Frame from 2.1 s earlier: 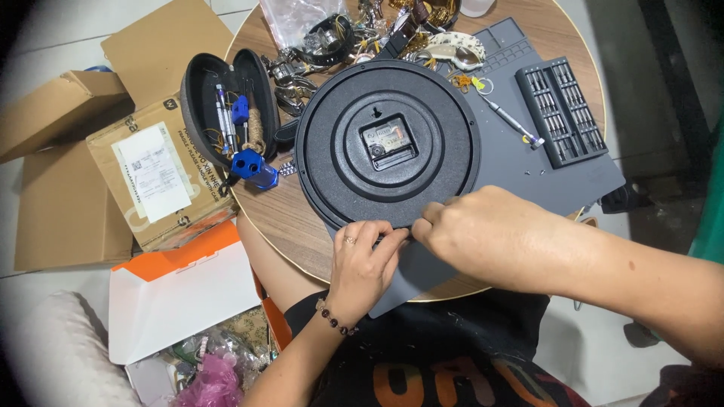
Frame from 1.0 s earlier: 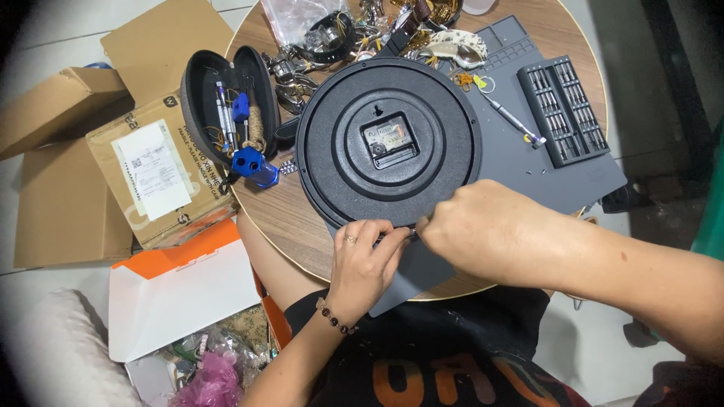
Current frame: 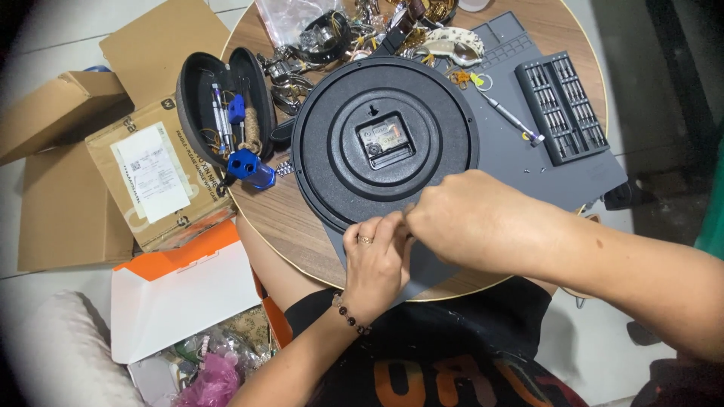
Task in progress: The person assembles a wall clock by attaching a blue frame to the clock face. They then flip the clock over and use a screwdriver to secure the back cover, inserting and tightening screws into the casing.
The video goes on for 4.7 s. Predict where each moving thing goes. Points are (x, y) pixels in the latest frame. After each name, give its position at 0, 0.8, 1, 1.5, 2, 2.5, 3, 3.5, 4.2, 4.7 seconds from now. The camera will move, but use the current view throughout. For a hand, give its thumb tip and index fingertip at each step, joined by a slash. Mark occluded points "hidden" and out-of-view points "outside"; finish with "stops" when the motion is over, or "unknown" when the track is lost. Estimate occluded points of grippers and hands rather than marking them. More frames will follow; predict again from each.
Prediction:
round black wall clock: (385, 144) (384, 142) (384, 146) (382, 146) (384, 150) (382, 161) (386, 159) stops
black tweezers: hidden (413, 227) (424, 223) (588, 153) (540, 166) (558, 170) (439, 34) (360, 40) outside hidden
left hand: (413, 234)/(408, 231) (413, 233)/(407, 232) (414, 235)/(408, 233) (412, 241)/(407, 233) (299, 90)/(294, 80) (337, 73)/(325, 88) (345, 85)/(342, 84) (335, 85)/(345, 74) (334, 83)/(343, 70) (333, 81)/(344, 65)
right hand: (436, 226)/(440, 228) (444, 230)/(456, 233) (452, 218)/(467, 221) (579, 166)/(575, 161) (557, 183)/(556, 164) (556, 180)/(562, 163) (414, 65)/(412, 52) (367, 52)/(363, 55) (374, 13)/(374, 24) (433, 14)/(431, 8)

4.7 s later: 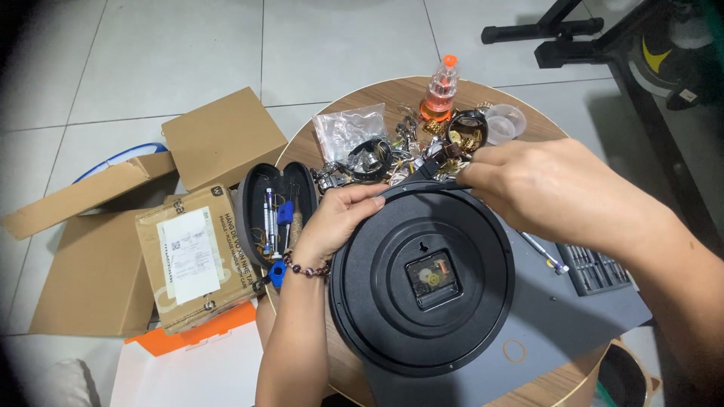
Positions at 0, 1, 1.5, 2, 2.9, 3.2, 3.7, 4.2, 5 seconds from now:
right hand: (486, 187)/(483, 181) (457, 183)/(452, 184) (457, 182)/(452, 183) (449, 185)/(441, 184) (431, 185)/(428, 188) (429, 185)/(432, 193) (439, 177)/(436, 182) stops

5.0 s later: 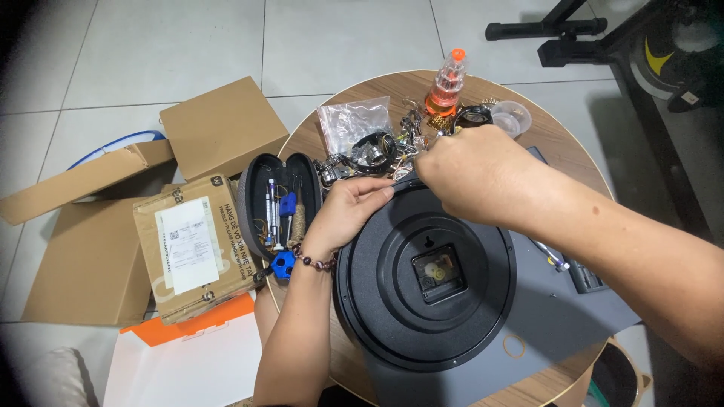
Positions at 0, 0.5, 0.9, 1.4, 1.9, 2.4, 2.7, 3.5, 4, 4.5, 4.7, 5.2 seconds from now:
round black wall clock: (428, 275) (427, 275) (426, 276) (411, 273) (411, 264) (413, 268) stops
black tweezers: hidden hidden hidden hidden (579, 295) (560, 288) (568, 284) (523, 250) (522, 240) (523, 234) (527, 239) (525, 248)
left hand: (389, 197)/(394, 181) (389, 196)/(394, 181) (389, 197)/(394, 181) (373, 197)/(377, 187) stops
right hand: (456, 172)/(447, 175) (450, 177)/(443, 177) (442, 173)/(446, 181) (503, 153)/(492, 156) (560, 288)/(560, 288) (541, 290)/(538, 288) (539, 278)/(536, 277) (518, 256)/(514, 255) (510, 252)/(509, 249) (514, 252)/(511, 247) (513, 252)/(511, 248) (506, 255)/(507, 249)

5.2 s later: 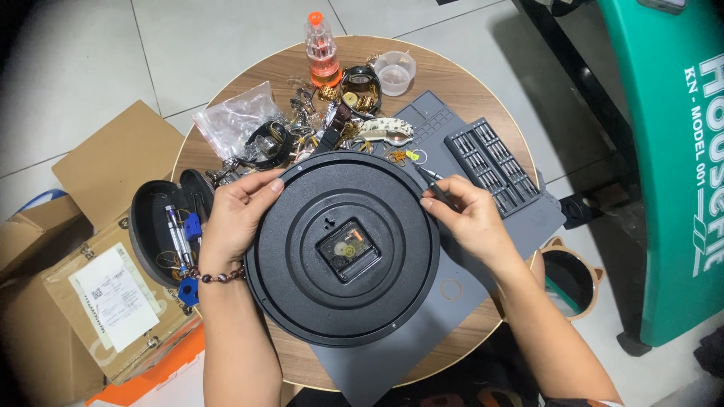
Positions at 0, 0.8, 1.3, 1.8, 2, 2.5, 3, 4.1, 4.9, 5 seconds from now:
round black wall clock: (343, 249) (344, 247) (342, 248) (344, 244) (343, 237) (341, 224) stops
black tweezers: (439, 192) (452, 183) (444, 203) (443, 189) (441, 183) (439, 169) (434, 165) stops
left hand: (277, 185)/(282, 172) (279, 186)/(284, 172) (276, 189)/(284, 173) (275, 185)/(280, 170) (269, 182)/(272, 166) (258, 179)/(258, 161) stops
right hand: (424, 204)/(423, 198) (471, 201)/(463, 181) (485, 217)/(472, 205) (480, 200)/(475, 197) (481, 192)/(473, 191) (480, 179)/(473, 179) (475, 175)/(467, 174) (464, 173)/(467, 169) (464, 170)/(468, 170) (462, 170)/(463, 165)

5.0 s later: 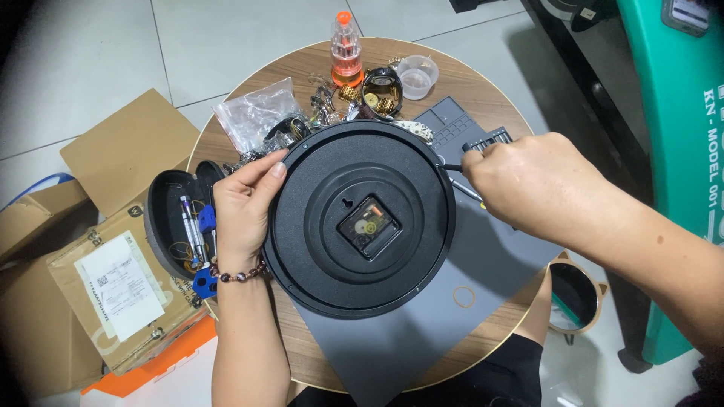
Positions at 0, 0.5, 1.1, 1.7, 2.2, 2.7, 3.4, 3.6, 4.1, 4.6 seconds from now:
round black wall clock: (362, 220) (360, 220) (361, 221) (354, 243) (353, 249) (350, 247) stops
black tweezers: (454, 167) (452, 167) (452, 167) (460, 178) (447, 183) (436, 183) (421, 183) stops
left hand: (282, 170)/(281, 152) (281, 171)/(280, 151) (280, 172)/(279, 153) (261, 198)/(259, 177) (273, 203)/(267, 176) (320, 146)/(312, 160) (405, 166)/(365, 165) (408, 176)/(368, 170) (409, 174)/(362, 168) (407, 173)/(360, 169)
right hand: (488, 172)/(489, 168) (486, 170)/(486, 164) (488, 170)/(486, 165) (502, 170)/(490, 170) (483, 176)/(462, 170) (450, 168)/(438, 164) (451, 173)/(431, 169) (457, 174)/(434, 169) (452, 179)/(448, 187) (447, 176)/(446, 178)

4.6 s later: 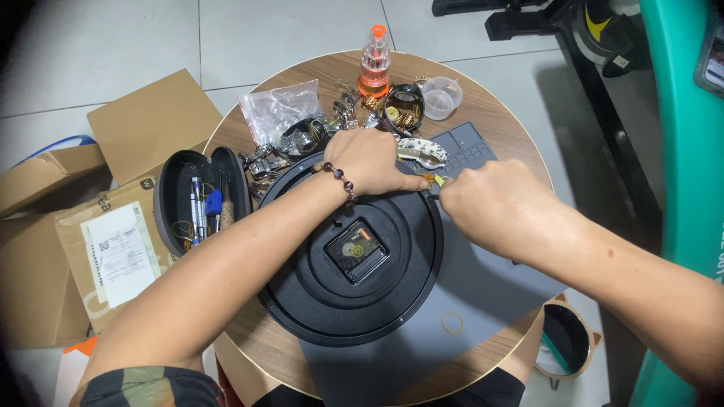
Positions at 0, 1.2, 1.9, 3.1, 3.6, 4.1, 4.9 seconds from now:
round black wall clock: (352, 251) (351, 252) (338, 267) (326, 270) (319, 199) (325, 188) (307, 222)
black tweezers: (434, 197) (433, 198) (445, 201) (485, 257) (494, 262) (496, 256) (453, 279)
left hand: (423, 185)/(377, 174) (422, 184)/(375, 176) (403, 179)/(367, 183) (329, 175)/(318, 181) (207, 151)/(224, 169) (200, 175)/(229, 179) (183, 242)/(213, 247)
right hand: (463, 195)/(462, 196) (463, 195)/(461, 192) (471, 205)/(478, 211) (503, 274)/(498, 280) (508, 280)/(511, 271) (500, 278)/(497, 267) (470, 297)/(459, 277)

